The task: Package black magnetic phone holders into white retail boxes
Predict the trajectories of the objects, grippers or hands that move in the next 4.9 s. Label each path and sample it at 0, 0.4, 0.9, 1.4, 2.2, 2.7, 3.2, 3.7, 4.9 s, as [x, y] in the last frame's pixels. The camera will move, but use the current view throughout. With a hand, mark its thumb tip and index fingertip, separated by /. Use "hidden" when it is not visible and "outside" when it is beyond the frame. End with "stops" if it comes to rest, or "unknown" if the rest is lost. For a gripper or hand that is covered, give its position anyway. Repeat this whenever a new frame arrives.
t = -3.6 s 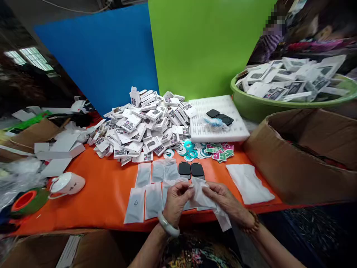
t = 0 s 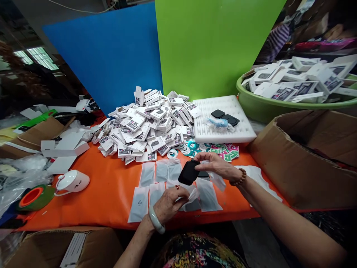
frosted white plastic pouch: [191, 195] [193, 214] [201, 213] [206, 214] [205, 211] [213, 217] [212, 207] [193, 173] [191, 167]
frosted white plastic pouch: [218, 181] [226, 196] [241, 221] [242, 224] [235, 221] [242, 221] [236, 215] hidden [202, 193]
black square phone holder: [189, 173] [203, 192] [204, 185] [213, 189] [212, 186] [216, 195] hidden hidden hidden
left hand: [188, 199]/[193, 202] [194, 201]/[194, 203] [195, 193]/[190, 194] [201, 196]/[196, 197] [201, 195]/[197, 195] [204, 204]/[204, 208] [204, 198]/[200, 201] [177, 181]/[176, 178] [204, 191]/[201, 197]
right hand: [197, 167]/[195, 164] [199, 185]/[196, 181] [212, 196]/[215, 194] [218, 196]/[223, 199] [216, 198]/[217, 201] [223, 194]/[227, 199] [217, 193]/[216, 189] [192, 165]/[193, 166] [202, 177]/[197, 175]

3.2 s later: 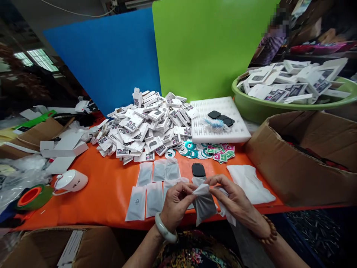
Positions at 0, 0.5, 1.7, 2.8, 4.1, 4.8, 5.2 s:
frosted white plastic pouch: [204, 203] [189, 172] [185, 166] stops
frosted white plastic pouch: [227, 211] hidden [196, 190] [205, 204] [195, 194] [206, 192] [205, 192]
black square phone holder: [199, 170] [199, 170] [199, 170] [199, 170] [204, 163] [199, 180] [199, 181]
left hand: [197, 195]/[194, 197] [172, 179]/[172, 177] [198, 189]/[195, 194] [196, 187]/[197, 194] [194, 195]/[195, 198] [195, 190]/[193, 193] [194, 190]/[193, 194]
right hand: [210, 190]/[209, 186] [188, 164]/[189, 165] [197, 175]/[192, 174] [208, 187]/[206, 196] [206, 162]/[205, 160] [208, 186]/[201, 170] [209, 190]/[212, 193]

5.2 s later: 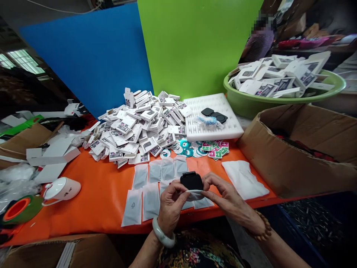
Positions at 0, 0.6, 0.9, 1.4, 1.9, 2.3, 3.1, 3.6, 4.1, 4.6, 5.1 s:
frosted white plastic pouch: [195, 196] [197, 192] [196, 189] [195, 164] stops
bunch of pink and green wipe sachets: hidden hidden hidden hidden hidden hidden [216, 147] [192, 186] [185, 185] [186, 190] [186, 196]
left hand: [189, 191]/[187, 195] [191, 186]/[191, 190] [185, 177]/[183, 175] [174, 185]/[173, 183] [176, 186]/[174, 185] [187, 186]/[185, 187] [188, 184]/[186, 185] [187, 171]/[197, 171] [178, 178]/[182, 174] [179, 181]/[184, 179] [184, 188]/[187, 187]
right hand: [203, 190]/[206, 193] [205, 187]/[206, 183] [198, 184]/[197, 178] [194, 162]/[196, 158] [209, 152]/[208, 151] [206, 144]/[215, 142] [215, 143]/[220, 143] [193, 182]/[194, 175] [187, 191]/[188, 187] [190, 187]/[193, 191] [188, 193]/[191, 191]

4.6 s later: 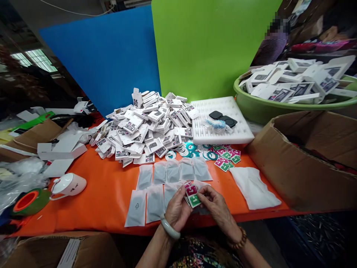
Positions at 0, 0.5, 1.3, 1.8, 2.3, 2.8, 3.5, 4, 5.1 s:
bunch of pink and green wipe sachets: [192, 195] [193, 201] [194, 204] [194, 209] [191, 212] [192, 213] [190, 210] [183, 205] [169, 212]
pink and green wipe sachet: hidden hidden hidden hidden hidden hidden [198, 207] [208, 199] hidden
left hand: [186, 185]/[191, 183] [191, 193]/[194, 191] [198, 199]/[198, 193] [195, 196]/[194, 199] [191, 198]/[192, 200] [194, 200]/[193, 201] [196, 198]/[193, 203] [183, 194]/[179, 198] [171, 203]/[168, 198]
right hand: [197, 192]/[200, 196] [195, 198]/[197, 196] [198, 199]/[198, 193] [199, 203]/[197, 198] [199, 205]/[195, 198] [202, 207]/[196, 200] [204, 207]/[203, 209] [204, 191]/[206, 192] [185, 191]/[185, 193]

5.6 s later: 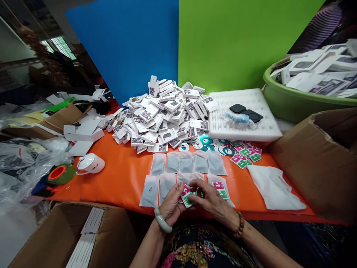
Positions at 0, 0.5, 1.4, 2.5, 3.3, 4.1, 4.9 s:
bunch of pink and green wipe sachets: [187, 195] [184, 196] [168, 195] [193, 184] [200, 177] [201, 179] [196, 177]
pink and green wipe sachet: hidden hidden hidden [195, 183] [214, 166] [216, 163] [216, 163]
left hand: [186, 184]/[187, 184] [186, 192]/[187, 184] [166, 185]/[169, 189] [193, 175]/[192, 178] [198, 169]/[195, 173] [200, 170]/[198, 174] [193, 170]/[192, 175]
right hand: [191, 195]/[190, 188] [187, 192]/[186, 185] [187, 183]/[189, 184] [197, 181]/[197, 177] [218, 164]/[221, 163] [204, 173]/[205, 173] [200, 176]/[200, 170]

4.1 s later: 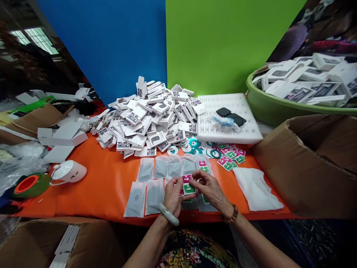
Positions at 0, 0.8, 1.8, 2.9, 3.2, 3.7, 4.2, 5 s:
bunch of pink and green wipe sachets: [187, 185] [183, 183] [180, 185] [176, 187] [175, 186] [172, 186] [166, 192] [151, 197]
pink and green wipe sachet: hidden hidden [183, 179] [188, 166] stops
pink and green wipe sachet: hidden hidden hidden hidden hidden [173, 186] [175, 169] hidden
left hand: [186, 176]/[185, 180] [180, 176]/[179, 181] [180, 177]/[178, 177] [173, 183]/[171, 182] [173, 184]/[170, 182] [168, 182]/[166, 182] [164, 187]/[162, 188] [154, 191]/[149, 193]
right hand: [191, 179]/[192, 178] [187, 182]/[187, 175] [181, 182]/[185, 177] [190, 163]/[189, 159] [188, 164]/[187, 161] [176, 174]/[179, 182] [176, 161]/[177, 165] [162, 163]/[163, 162]

